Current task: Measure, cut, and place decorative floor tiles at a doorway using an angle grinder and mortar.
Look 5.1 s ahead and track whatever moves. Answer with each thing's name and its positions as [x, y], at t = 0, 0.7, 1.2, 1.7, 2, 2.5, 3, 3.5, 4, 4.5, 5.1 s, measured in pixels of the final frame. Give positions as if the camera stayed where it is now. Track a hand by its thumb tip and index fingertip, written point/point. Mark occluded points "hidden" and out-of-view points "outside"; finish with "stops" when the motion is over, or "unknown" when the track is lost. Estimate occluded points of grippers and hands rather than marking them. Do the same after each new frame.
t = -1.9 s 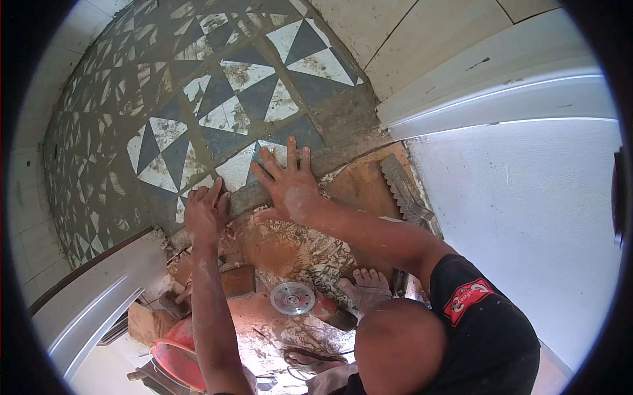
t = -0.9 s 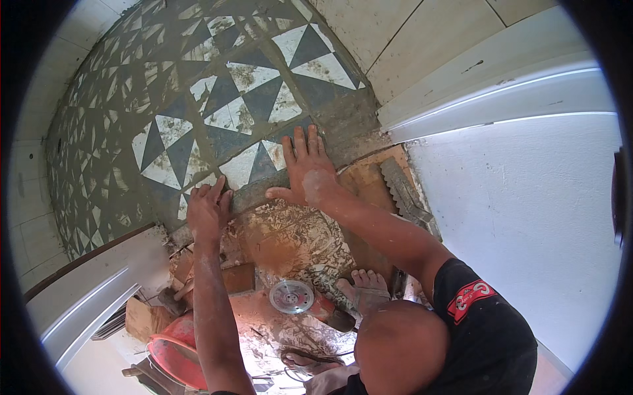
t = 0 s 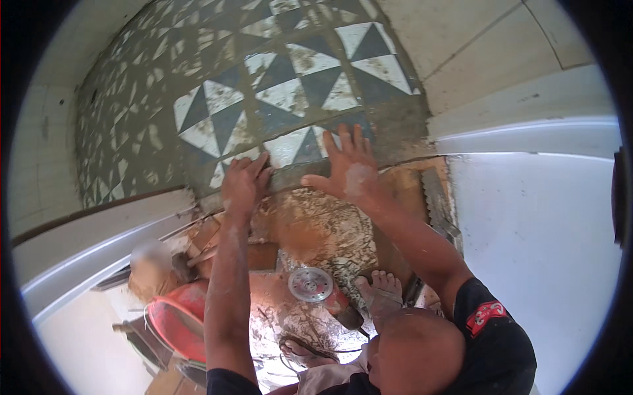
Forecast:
right hand: [306, 182]/[332, 131] [306, 194]/[318, 140] unknown

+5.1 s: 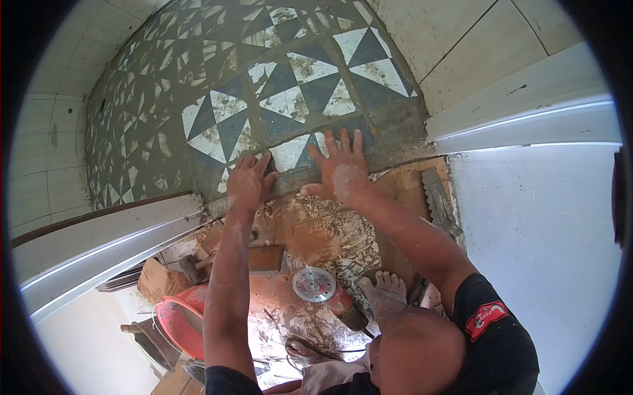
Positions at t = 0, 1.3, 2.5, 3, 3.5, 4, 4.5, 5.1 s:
right hand: [305, 187]/[313, 143] [306, 190]/[313, 147] [307, 192]/[316, 153] [305, 185]/[315, 149] [300, 181]/[321, 145] [317, 166]/[339, 136] [316, 169]/[336, 138] [314, 180]/[330, 151]

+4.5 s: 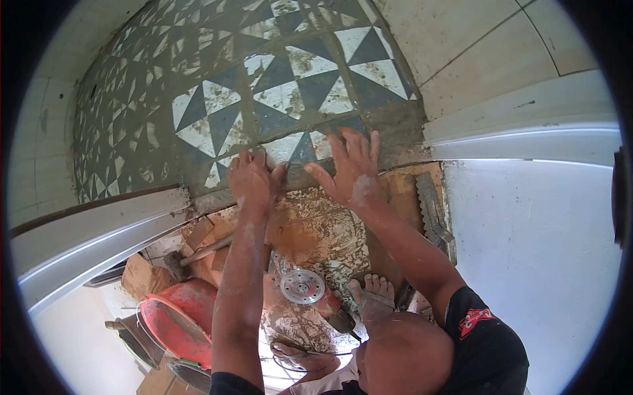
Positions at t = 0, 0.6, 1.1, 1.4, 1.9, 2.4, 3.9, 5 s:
left hand: [282, 167]/[261, 157] [285, 166]/[266, 164] [280, 167]/[262, 164] [280, 168]/[262, 166] [282, 167]/[263, 165] [280, 168]/[262, 165] [282, 166]/[263, 163] [264, 207]/[249, 192]
right hand: [312, 167]/[334, 136] [308, 178]/[327, 149] [309, 175]/[330, 139] [311, 173]/[334, 135] [302, 179]/[323, 142] [302, 176]/[328, 133] [321, 170]/[345, 135] [326, 166]/[347, 136]

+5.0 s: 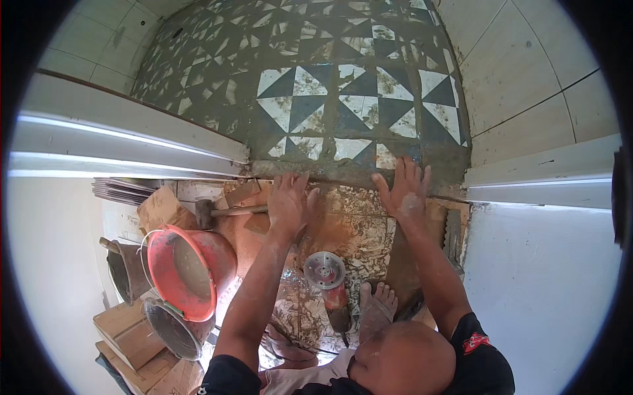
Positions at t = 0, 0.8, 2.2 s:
left hand: [314, 190]/[306, 173] [370, 186]/[372, 157] [370, 186]/[371, 158]

